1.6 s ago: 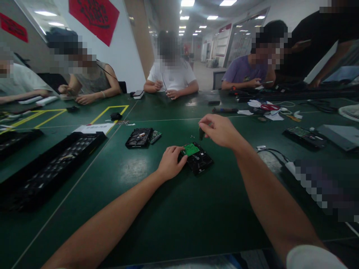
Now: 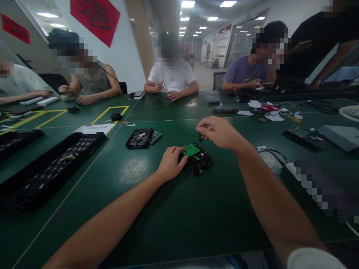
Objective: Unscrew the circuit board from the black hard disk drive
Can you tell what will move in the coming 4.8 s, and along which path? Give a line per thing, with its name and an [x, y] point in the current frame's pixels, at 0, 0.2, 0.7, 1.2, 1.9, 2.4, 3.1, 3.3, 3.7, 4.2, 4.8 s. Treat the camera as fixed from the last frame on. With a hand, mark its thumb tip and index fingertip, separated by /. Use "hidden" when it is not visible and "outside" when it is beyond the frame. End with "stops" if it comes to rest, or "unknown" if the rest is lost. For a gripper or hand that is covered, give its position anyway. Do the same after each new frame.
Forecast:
right hand: [198, 129]/[197, 131] [201, 128]/[199, 125] [197, 130]/[202, 129] [198, 128]/[199, 129] [199, 127]/[199, 128] [199, 130]/[200, 129] [201, 130]/[200, 127] [201, 130]/[204, 125] [200, 130]/[200, 128] stops

